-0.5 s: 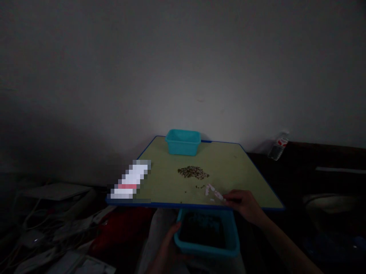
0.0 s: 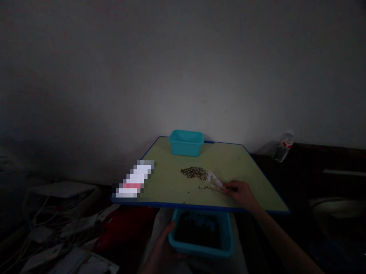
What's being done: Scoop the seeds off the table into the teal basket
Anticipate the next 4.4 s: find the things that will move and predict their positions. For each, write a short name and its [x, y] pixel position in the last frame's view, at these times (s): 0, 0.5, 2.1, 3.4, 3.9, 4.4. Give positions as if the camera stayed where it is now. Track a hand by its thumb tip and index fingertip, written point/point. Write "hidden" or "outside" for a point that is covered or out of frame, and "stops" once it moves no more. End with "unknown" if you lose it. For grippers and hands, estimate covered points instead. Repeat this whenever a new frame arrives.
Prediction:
small clear plastic scoop: [213, 181] [206, 195] [213, 165] [204, 160] [202, 166] [202, 169]
teal basket with dark contents: [201, 233] [202, 232] [189, 231] stops
left hand: [174, 220]/[180, 219] [175, 219]/[181, 219] [163, 221]/[171, 221] stops
right hand: [225, 189]/[221, 188] [218, 204]/[214, 202] [220, 172]/[219, 170] [213, 167]/[211, 166] [212, 172]/[209, 170] [211, 174]/[208, 172]

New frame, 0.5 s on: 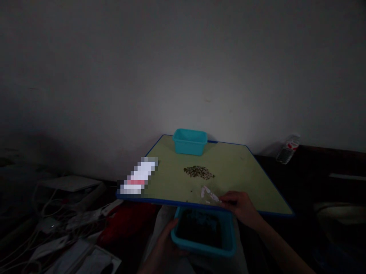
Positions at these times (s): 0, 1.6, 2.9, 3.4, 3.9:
small clear plastic scoop: [209, 195] [216, 165] [207, 159] [205, 165] [205, 169]
teal basket with dark contents: [204, 231] [191, 229] stops
left hand: [177, 217]/[183, 217] [166, 219]/[174, 219] stops
right hand: [221, 204]/[216, 202] [223, 171]/[222, 170] [216, 167]/[214, 165] [215, 171]/[212, 169] [213, 174]/[211, 172]

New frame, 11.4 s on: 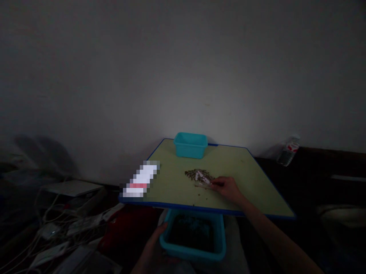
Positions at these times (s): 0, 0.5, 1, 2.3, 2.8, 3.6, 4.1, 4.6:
small clear plastic scoop: [202, 179] [198, 192] [195, 198] [221, 175] [223, 180] [223, 183] [217, 187] [208, 201]
left hand: [166, 222]/[172, 224] [165, 222]/[172, 224] [167, 223]/[175, 225] [167, 222]/[174, 225] [171, 223]/[178, 226] stops
right hand: [212, 185]/[209, 184] [208, 199]/[205, 198] [207, 205]/[204, 204] [231, 183]/[229, 182] [233, 187]/[231, 185] [234, 192]/[231, 190] [227, 195]/[225, 194] [221, 206]/[218, 206]

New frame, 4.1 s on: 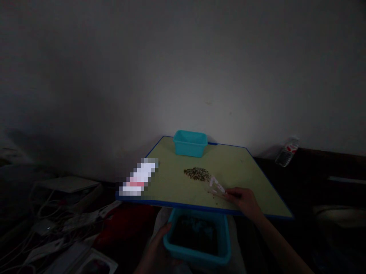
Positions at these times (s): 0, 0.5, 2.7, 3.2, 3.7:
small clear plastic scoop: [216, 186] [207, 200] [219, 184] [217, 185] [210, 197]
right hand: [226, 195]/[224, 193] [220, 206]/[217, 206] [229, 191]/[226, 190] [228, 192]/[225, 192] [222, 205]/[219, 205]

